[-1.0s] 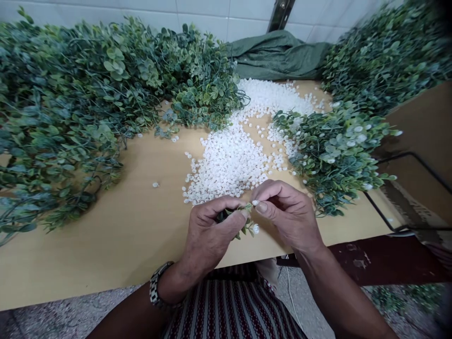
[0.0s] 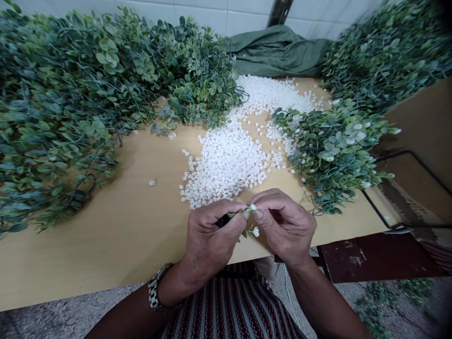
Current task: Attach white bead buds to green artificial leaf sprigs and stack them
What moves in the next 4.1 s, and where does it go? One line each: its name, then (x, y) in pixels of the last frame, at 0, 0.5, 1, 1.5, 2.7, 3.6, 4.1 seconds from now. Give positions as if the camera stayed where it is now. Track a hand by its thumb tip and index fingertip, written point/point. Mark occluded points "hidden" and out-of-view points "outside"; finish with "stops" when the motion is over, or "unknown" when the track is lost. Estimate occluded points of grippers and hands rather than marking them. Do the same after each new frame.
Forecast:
green leaf sprig with white buds: (240, 221) (251, 229) (255, 231) (254, 232) (251, 228) (248, 226) (233, 223)
white bead bud: (253, 207) (257, 216) (260, 217) (258, 219) hidden (258, 224) (238, 212)
left hand: (246, 214)/(258, 219) (247, 220)/(259, 226) (248, 222)/(261, 227) (248, 224)/(262, 230) (244, 227)/(253, 219) (259, 231)/(253, 226) (247, 216)/(244, 219)
right hand: (252, 211)/(253, 214) (261, 222)/(258, 224) (262, 222)/(260, 224) (262, 226)/(258, 227) (261, 220)/(255, 223) (262, 219)/(262, 226) (261, 200)/(254, 202)

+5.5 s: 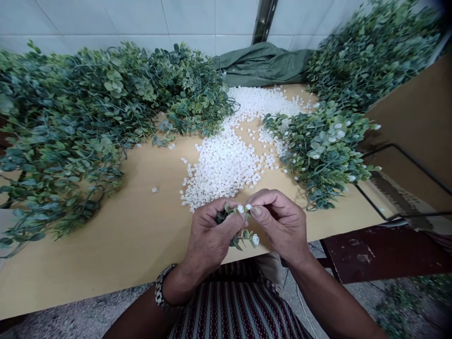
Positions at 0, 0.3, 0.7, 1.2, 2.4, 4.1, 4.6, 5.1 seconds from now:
green leaf sprig with white buds: (237, 224) (236, 222) (237, 222) (236, 220) (238, 221) (345, 124) hidden hidden
left hand: (245, 212)/(245, 223) (242, 210)/(243, 223) (242, 210)/(240, 223) (242, 211)/(238, 223) (241, 212)/(239, 223) (236, 208)/(237, 189) (70, 218)/(86, 203) (77, 233)/(89, 214)
right hand: (252, 208)/(252, 213) (251, 209)/(250, 212) (251, 213)/(247, 214) (250, 211)/(248, 211) (249, 215)/(245, 217) (353, 142)/(357, 129) unknown

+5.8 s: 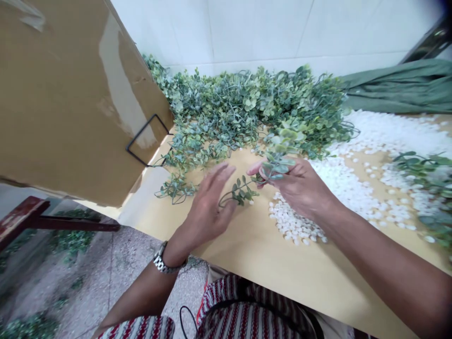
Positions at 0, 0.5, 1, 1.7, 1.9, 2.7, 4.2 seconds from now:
green leaf sprig: (277, 158) (315, 178) (350, 188) (268, 227) (263, 225) (225, 224) (335, 253)
small green sprig with looped stem: (240, 193) (267, 215) (248, 181) stops
left hand: (234, 200)/(240, 175) (244, 198)/(250, 207) (239, 190)/(238, 187) (280, 224)/(280, 214) (275, 233)/(272, 217) (237, 223)/(233, 223) (351, 260)/(366, 274)
right hand: (254, 175)/(261, 181) (285, 190)/(287, 187) (336, 208)/(346, 217) (287, 253)/(284, 257) (292, 233)/(284, 229) (262, 204)/(257, 208) (374, 260)/(382, 267)

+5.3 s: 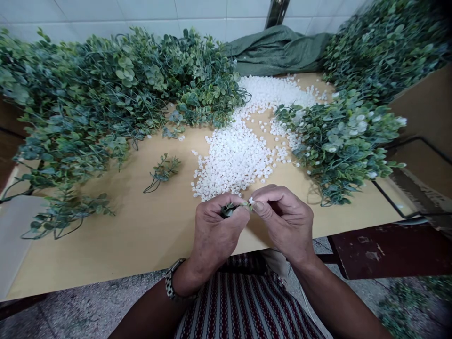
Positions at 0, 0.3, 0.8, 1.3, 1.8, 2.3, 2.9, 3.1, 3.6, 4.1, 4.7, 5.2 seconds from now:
green leaf sprig: (232, 209) (232, 208) (232, 208) (235, 212) (237, 213) (234, 207) (229, 216) (216, 210) (218, 208) (231, 209) stops
white bead bud: (251, 201) (251, 200) (250, 201) (252, 207) (254, 206) (250, 201) (242, 209) (224, 197) (229, 195) (243, 197) stops
left hand: (244, 210)/(250, 215) (244, 209)/(249, 215) (243, 212)/(250, 218) (247, 212)/(256, 223) (252, 210)/(255, 219) (247, 210)/(246, 212) (246, 212)/(243, 218) (233, 202)/(228, 205) (237, 201)/(228, 205) (249, 202)/(243, 210) (247, 202)/(242, 207) (245, 203)/(243, 211)
right hand: (254, 203)/(255, 209) (253, 203)/(254, 209) (254, 207)/(251, 209) (256, 210)/(252, 214) (261, 214)/(253, 210) (255, 212)/(255, 214) (258, 214)/(255, 219) (250, 198)/(246, 201) (249, 198)/(253, 203) (255, 204)/(258, 208) (254, 203)/(256, 205) (253, 206)/(254, 206)

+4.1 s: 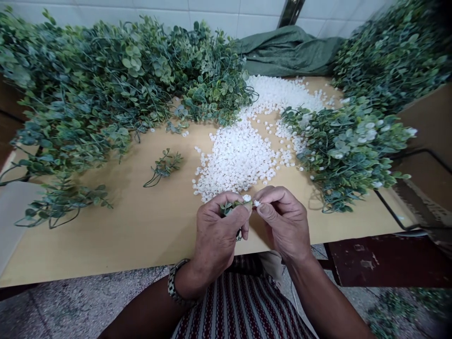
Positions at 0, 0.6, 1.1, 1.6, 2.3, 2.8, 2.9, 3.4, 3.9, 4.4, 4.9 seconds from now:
green leaf sprig: (233, 209) (231, 207) (232, 208) (234, 210) (254, 222) (251, 221) (251, 220) (252, 215) (261, 221) (267, 221) (267, 222)
left hand: (252, 204)/(246, 211) (249, 203)/(244, 208) (247, 205)/(245, 213) (250, 206)/(247, 218) (270, 223)/(262, 189) (259, 218)/(261, 229) (256, 216)/(258, 228) (248, 205)/(248, 213) (258, 210)/(260, 222) (260, 211)/(265, 223) (260, 212)/(264, 223)
right hand: (258, 206)/(261, 210) (257, 205)/(259, 207) (255, 208)/(256, 208) (256, 210)/(253, 211) (262, 213)/(259, 221) (267, 218)/(267, 225) (271, 215)/(269, 220) (272, 184)/(266, 190) (269, 204)/(272, 207) (273, 206)/(275, 210) (270, 206)/(273, 211)

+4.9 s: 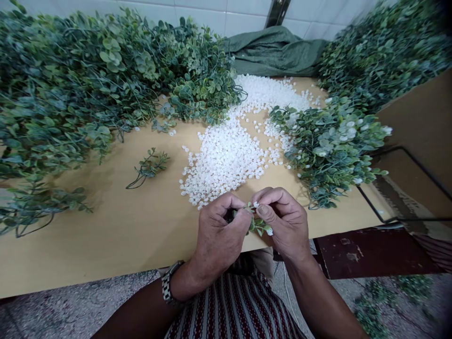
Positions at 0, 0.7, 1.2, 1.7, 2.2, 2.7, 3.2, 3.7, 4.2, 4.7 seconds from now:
green leaf sprig: (253, 221) (251, 224) (252, 226) (241, 206) (233, 206) (224, 208) (233, 212) (238, 212) (229, 210) (234, 209)
white bead bud: (256, 204) (254, 209) (254, 211) (258, 222) (258, 222) (258, 222) (258, 222) (258, 222) (258, 222) hidden
left hand: (246, 212)/(250, 223) (247, 213)/(254, 223) (248, 211)/(254, 223) (235, 192)/(234, 196) (224, 192)/(223, 195) (231, 212)/(236, 209) (239, 215)/(244, 209) (244, 213)/(252, 213) (239, 207)/(239, 212) (241, 210)/(238, 214)
right hand: (256, 206)/(259, 210) (255, 209)/(256, 215) (255, 212)/(256, 214) (265, 213)/(262, 200) (242, 225)/(228, 221) (269, 206)/(262, 204) (253, 224)/(250, 214) (251, 222)/(246, 224) (271, 220)/(265, 222) (263, 223)/(259, 229)

